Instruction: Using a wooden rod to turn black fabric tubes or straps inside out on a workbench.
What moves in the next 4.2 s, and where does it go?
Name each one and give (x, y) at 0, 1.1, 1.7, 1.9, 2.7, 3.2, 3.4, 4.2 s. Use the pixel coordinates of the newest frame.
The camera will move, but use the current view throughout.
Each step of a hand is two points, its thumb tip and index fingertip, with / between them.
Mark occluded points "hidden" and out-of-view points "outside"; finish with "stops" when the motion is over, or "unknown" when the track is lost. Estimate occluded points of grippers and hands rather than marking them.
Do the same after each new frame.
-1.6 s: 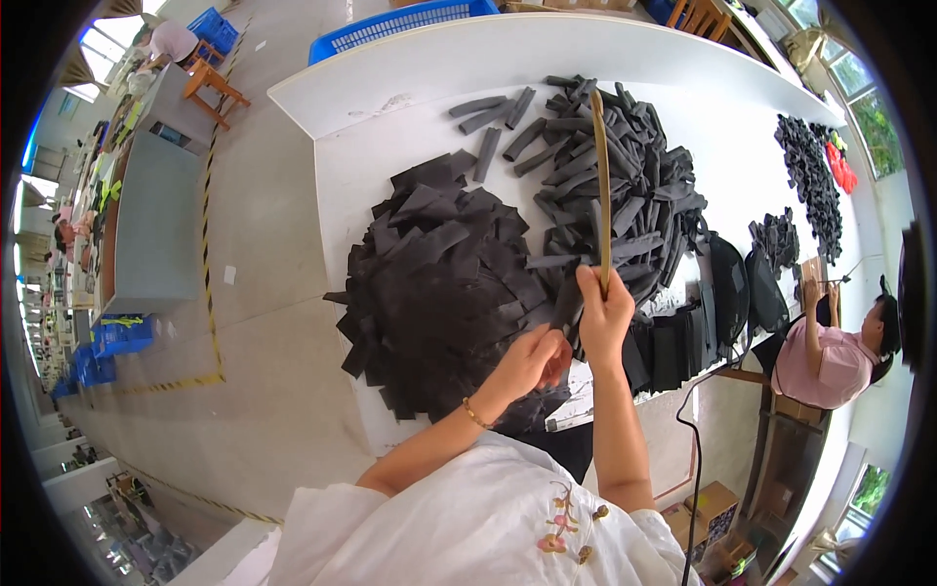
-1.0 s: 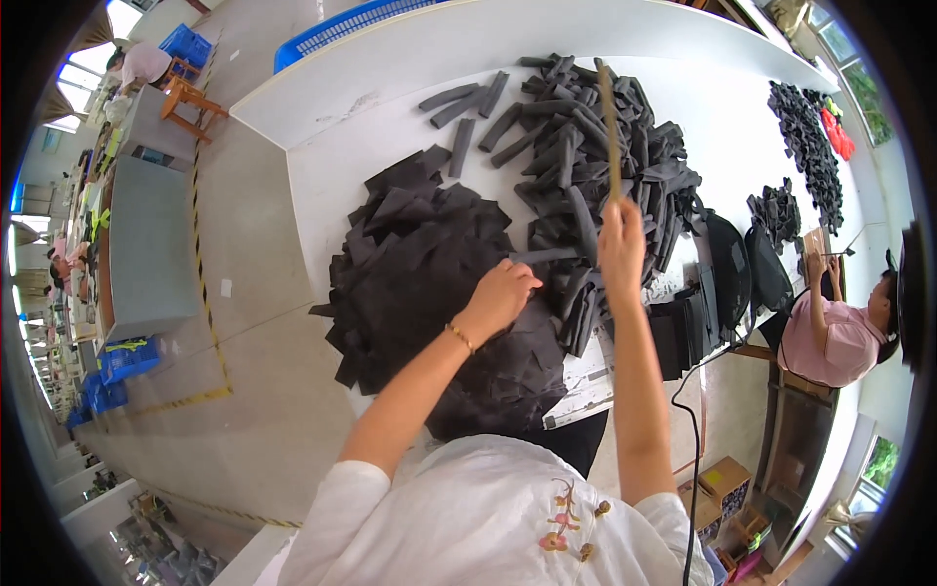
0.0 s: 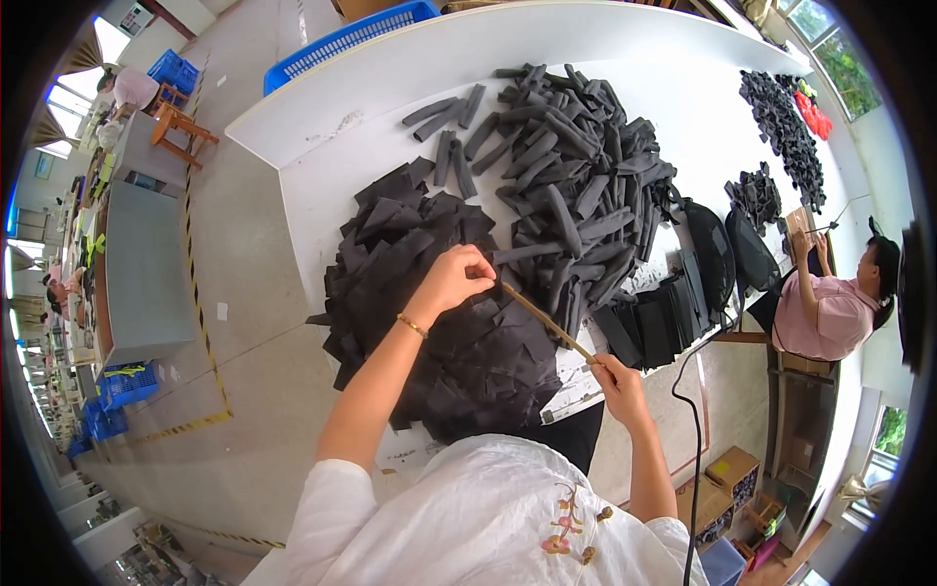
wooden rod: (550, 324) (551, 320) (546, 323) (534, 320) (484, 323) (502, 395) (548, 374) (594, 391)
black fabric tube: (490, 290) (491, 290) (495, 296) (522, 314) (470, 314) (447, 329) (487, 345) (592, 383)
left hand: (491, 284)/(490, 278) (489, 278)/(491, 274) (497, 285)/(499, 279) (523, 320)/(524, 317) (472, 298)/(477, 297) (415, 264)/(419, 282) (383, 249)/(391, 260) (497, 333)/(503, 335)
right hand: (594, 370)/(595, 360) (596, 369)/(597, 360) (591, 369)/(592, 360) (566, 357)/(565, 346) (510, 377)/(512, 371) (543, 443)/(543, 439) (572, 426)/(566, 427) (582, 407)/(593, 401)

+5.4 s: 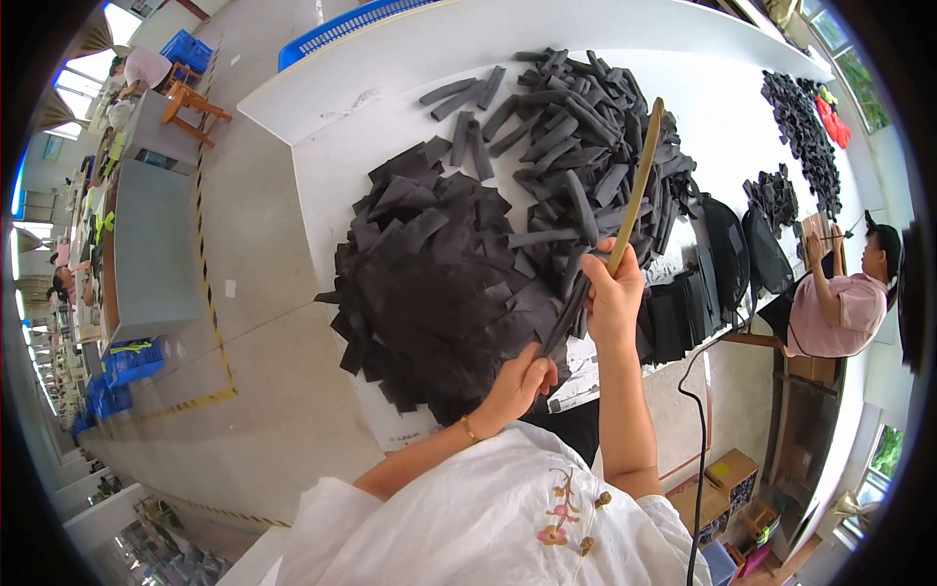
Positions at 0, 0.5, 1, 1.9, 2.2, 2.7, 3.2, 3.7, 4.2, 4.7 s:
wooden rod: (638, 188) (609, 176) (649, 153) (551, 303) (512, 335) (514, 314) (509, 326) (478, 298) (470, 321) (526, 364)
black fabric tube: (567, 315) (540, 293) (554, 256) hidden hidden hidden hidden hidden hidden hidden
black fabric tube: hidden hidden hidden (463, 272) (440, 265) (450, 262) (431, 267) (471, 291) (460, 311) (449, 328)
left hand: (543, 359)/(551, 372) (501, 322)/(518, 293) (469, 289)/(478, 284) (477, 267)/(459, 250) (455, 250)/(420, 229) (469, 260)/(431, 236) (441, 255)/(403, 234) (484, 305)/(454, 275) (453, 282)/(464, 283) (426, 261)/(441, 260)
right hand: (586, 255)/(600, 249) (572, 246)/(585, 242) (607, 210)/(610, 211) (585, 359)/(575, 354) (555, 386)/(556, 376) (550, 372)/(547, 367) (548, 379)/(543, 375) (513, 350)/(506, 338) (501, 370)/(496, 367) (545, 405)/(545, 405)

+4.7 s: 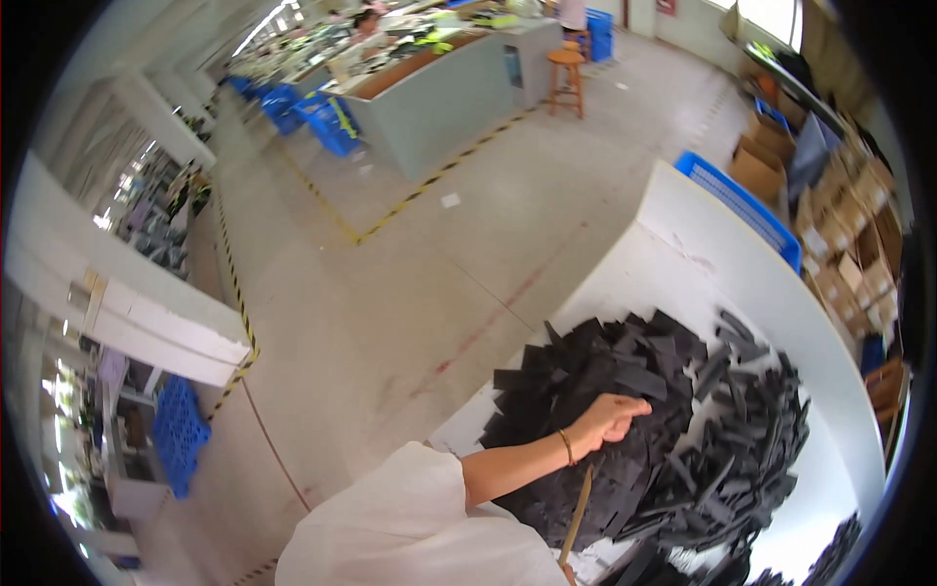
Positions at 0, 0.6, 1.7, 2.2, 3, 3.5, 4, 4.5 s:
wooden rod: (578, 516) (591, 490) (675, 472) (650, 456) (784, 472) (714, 442) (806, 463) (704, 538)
black fabric tube: (597, 451) (604, 418) (620, 462) (616, 499) (718, 488) (664, 481) (780, 422) hidden
left hand: (642, 407)/(645, 415) (633, 383)/(627, 398) (640, 409)/(640, 417) (628, 510)/(644, 499) (626, 496)/(622, 503) (675, 467)/(674, 464) (661, 457)/(654, 461) (633, 497)/(634, 495)
right hand: (553, 548)/(550, 548) (577, 524)/(591, 514) (618, 501)/(629, 501) (623, 502)/(625, 501) (735, 500)/(726, 498) (666, 484)/(669, 488) (763, 474)/(760, 471) (663, 555)/(662, 548)

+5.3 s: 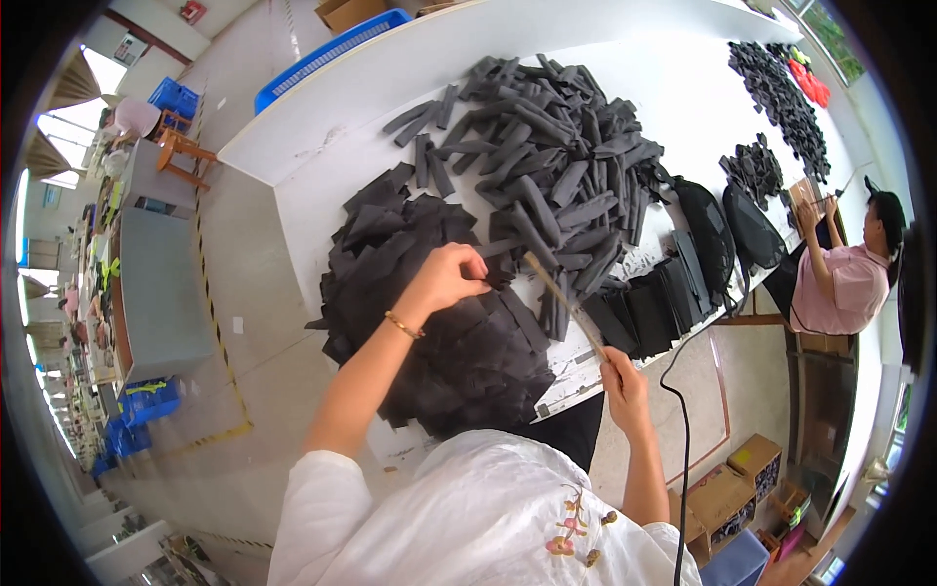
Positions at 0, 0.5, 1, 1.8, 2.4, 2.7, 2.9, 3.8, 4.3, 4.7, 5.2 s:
wooden rod: (568, 308) (526, 330) (517, 343) (505, 340) (436, 321) (449, 340) (466, 366) (486, 408) (448, 315) (533, 237) (561, 71)
black fabric tube: (498, 270) (461, 297) (451, 303) (452, 309) (436, 329) (426, 326) (420, 327) (421, 343) (468, 358) (501, 322) (513, 131)
left hand: (485, 288)/(476, 281) (441, 301)/(448, 293) (432, 307)/(439, 298) (436, 309)/(444, 303) (423, 322)/(432, 308) (416, 305)/(426, 302) (407, 290)/(416, 290) (389, 282)/(402, 289) (443, 298)/(450, 311) (459, 320)/(484, 299) (518, 385)/(515, 396)
right hand: (604, 365)/(603, 351) (584, 374)/(580, 359) (577, 384)/(572, 368) (569, 382)/(565, 369) (475, 375)/(468, 366) (478, 388)/(477, 383) (495, 414)/(494, 413) (533, 452)/(537, 455) (471, 372)/(475, 362) (511, 327)/(517, 339) (541, 140)/(545, 146)

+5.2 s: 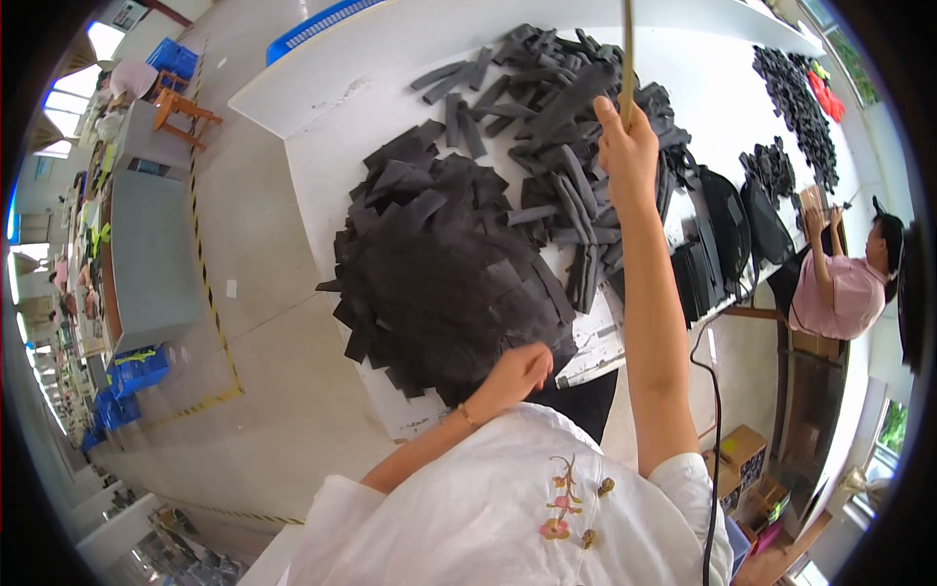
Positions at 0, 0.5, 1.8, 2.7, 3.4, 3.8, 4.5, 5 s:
wooden rod: (627, 51) (640, 291) (574, 330) (506, 291) (511, 373) (509, 249) (646, 49) (637, 57)
black fabric tube: hidden (546, 269) (518, 276) (509, 293) (445, 307) (495, 296) (560, 161) (564, 121)
left hand: (549, 357)/(545, 368) (561, 298)/(558, 301) (518, 266)/(517, 265) (505, 304)/(495, 268) (404, 237)/(426, 244) (440, 244)/(454, 249) (530, 331)/(528, 349) (424, 223)/(414, 215)
right hand: (600, 113)/(600, 120) (627, 341)/(621, 343) (620, 384)/(620, 373) (544, 344)/(539, 353) (555, 420)/(559, 422) (519, 316)/(523, 312) (609, 121)/(596, 134) (615, 104)/(607, 115)

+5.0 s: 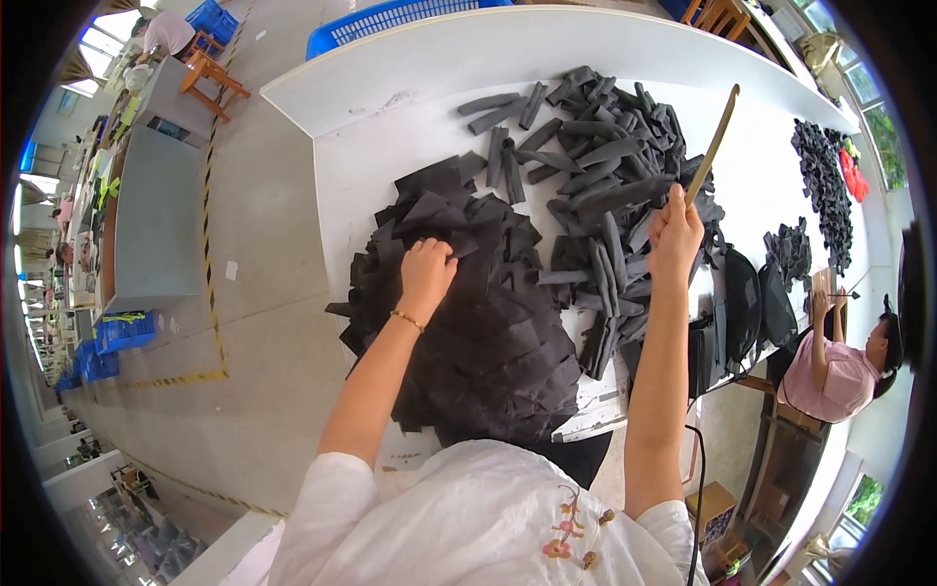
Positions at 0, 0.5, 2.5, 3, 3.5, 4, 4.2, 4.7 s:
wooden rod: (713, 146) (553, 296) (534, 336) (574, 276) (577, 303) (605, 298) (575, 307) (619, 281)
black fabric tube: (447, 239) (472, 261) hidden hidden (538, 354) (539, 337) (534, 357) (549, 340)
left hand: (456, 261)/(448, 251) (453, 271)/(451, 264) (451, 304)/(461, 305) (496, 327)/(504, 330) (515, 310)/(524, 327) (476, 285)/(516, 290) (484, 282)/(499, 308) (464, 243)/(450, 238)
right hand: (680, 189)/(669, 198) (620, 342)/(616, 327) (561, 398)/(558, 394) (571, 322)/(583, 329) (535, 373)/(551, 369) (564, 381)/(569, 366) (549, 390)/(555, 378) (580, 369)/(580, 360)

